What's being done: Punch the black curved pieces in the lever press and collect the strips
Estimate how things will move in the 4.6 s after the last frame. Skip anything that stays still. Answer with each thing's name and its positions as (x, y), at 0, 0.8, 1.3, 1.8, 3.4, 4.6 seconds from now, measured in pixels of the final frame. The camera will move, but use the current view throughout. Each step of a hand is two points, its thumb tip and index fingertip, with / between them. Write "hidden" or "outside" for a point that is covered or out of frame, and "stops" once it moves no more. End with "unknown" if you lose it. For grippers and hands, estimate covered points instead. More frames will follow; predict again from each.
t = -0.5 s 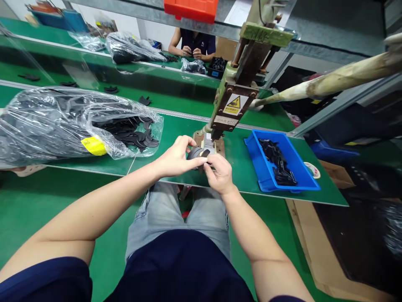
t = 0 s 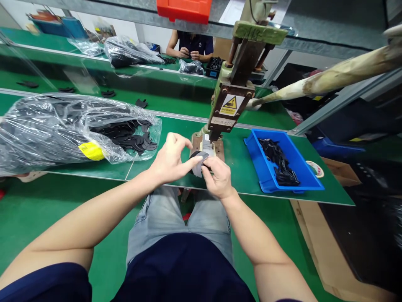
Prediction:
black curved piece assembly: (199, 160) (184, 138) (183, 101) stops
thin black strip: hidden hidden hidden hidden (239, 173) (207, 145)
left hand: (201, 159)/(192, 154) (188, 137)/(182, 141) (182, 117)/(181, 124) (179, 151)/(176, 154) (180, 155)/(178, 153) (202, 146)/(205, 145)
right hand: (203, 169)/(201, 165) (230, 172)/(231, 162) (281, 177)/(275, 171) unknown

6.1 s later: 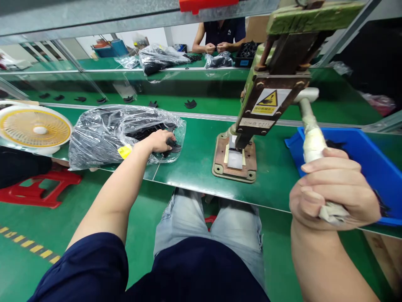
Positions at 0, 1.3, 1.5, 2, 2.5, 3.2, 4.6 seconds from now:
black curved piece: (171, 142) (207, 143) (215, 143) (232, 154) (232, 155) (236, 152) (236, 152)
black curved piece: hidden hidden hidden hidden hidden (166, 138) (227, 141)
right hand: (307, 188)/(307, 194) (304, 189)/(307, 194) (305, 189)/(307, 195) (305, 192)/(307, 196) (311, 195)/(308, 195) (301, 188)/(305, 193) (302, 190)/(309, 195)

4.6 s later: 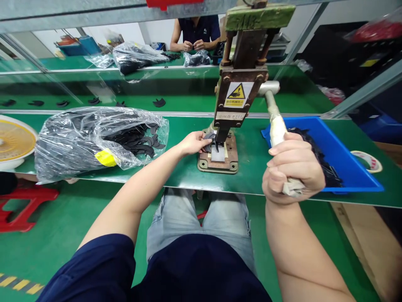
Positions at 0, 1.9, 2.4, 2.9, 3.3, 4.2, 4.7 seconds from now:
tape-wrapped press lever: (278, 129) hidden hidden (368, 47) stops
thin black strip: (219, 144) hidden hidden (203, 176) (188, 140) hidden hidden
black curved piece: (217, 145) hidden hidden (194, 180) (184, 145) (190, 108) (189, 106)
black curved piece: (209, 135) (191, 170) (184, 171) (188, 170) (182, 137) (190, 106) (188, 105)
left hand: (215, 141)/(207, 142) (196, 177)/(196, 167) (200, 173)/(189, 168) (197, 173)/(192, 168) (186, 139)/(183, 143) (191, 131)/(191, 129) (192, 114)/(190, 113)

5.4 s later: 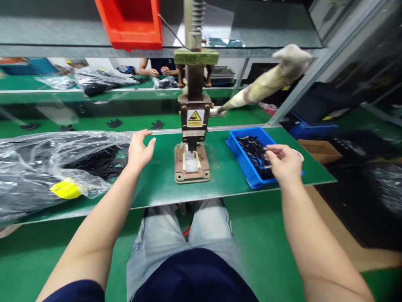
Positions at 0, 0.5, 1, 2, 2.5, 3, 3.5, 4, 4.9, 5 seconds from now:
tape-wrapped press lever: (259, 89) (259, 89) (259, 89) (232, 128) (225, 138) stops
thin black strip: (266, 150) (191, 192) (191, 193) (191, 156) (190, 155) (190, 155) (190, 155) (190, 155) hidden hidden
black curved piece: hidden hidden hidden hidden hidden (119, 150) (155, 152) (185, 160) (188, 156) (188, 156)
left hand: (157, 141)/(155, 134) (192, 199)/(193, 188) (193, 200)/(193, 193) (187, 157)/(189, 157) (149, 156)/(151, 152) (118, 162)/(125, 154) (157, 154)/(158, 152) (190, 153)/(182, 154) (151, 156)/(152, 151) (134, 158)/(138, 149)
right hand: (265, 153)/(266, 149) (198, 192)/(200, 182) (200, 195)/(201, 183) (236, 143)/(241, 143) (222, 173)/(229, 173) stops

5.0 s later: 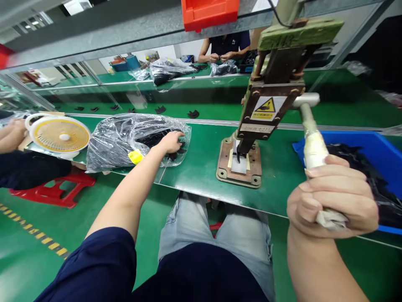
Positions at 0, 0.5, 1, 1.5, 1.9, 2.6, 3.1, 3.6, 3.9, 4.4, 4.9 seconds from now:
tape-wrapped press lever: (314, 148) (316, 147) (315, 148) (316, 150) (315, 150) (315, 149) (315, 151) outside outside stops
thin black strip: hidden hidden hidden hidden hidden hidden hidden hidden (236, 165) (240, 181) (238, 180)
black curved piece: (239, 155) (239, 155) (239, 155) (239, 155) (239, 155) (239, 155) (239, 155) (236, 155) (227, 166) (225, 188) (218, 184)
black curved piece: hidden (180, 144) (178, 139) (220, 143) (227, 146) (231, 145) (232, 149) (229, 148) (218, 161) (217, 178) (217, 176)
left hand: (182, 146)/(187, 138) (179, 148)/(181, 142) (182, 146)/(179, 144) (223, 144)/(211, 147) (233, 150)/(223, 153) (237, 153)/(229, 154) (239, 154)/(227, 155) (238, 151)/(225, 154) (230, 163)/(214, 165) (228, 181)/(214, 182) (226, 180)/(218, 168)

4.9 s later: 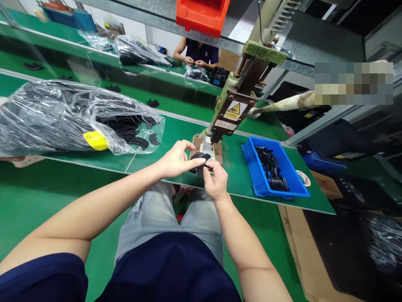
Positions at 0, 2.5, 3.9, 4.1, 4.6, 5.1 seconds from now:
tape-wrapped press lever: (311, 99) (311, 99) (304, 110) (273, 137) (258, 139) (258, 140)
black curved piece: (200, 163) (202, 103) stops
black curved piece: (197, 158) (202, 103) stops
left hand: (204, 162)/(196, 154) (182, 152)/(179, 156) (203, 148)/(207, 148) (204, 148)/(208, 149) (161, 135)/(161, 132) (151, 140)/(152, 136)

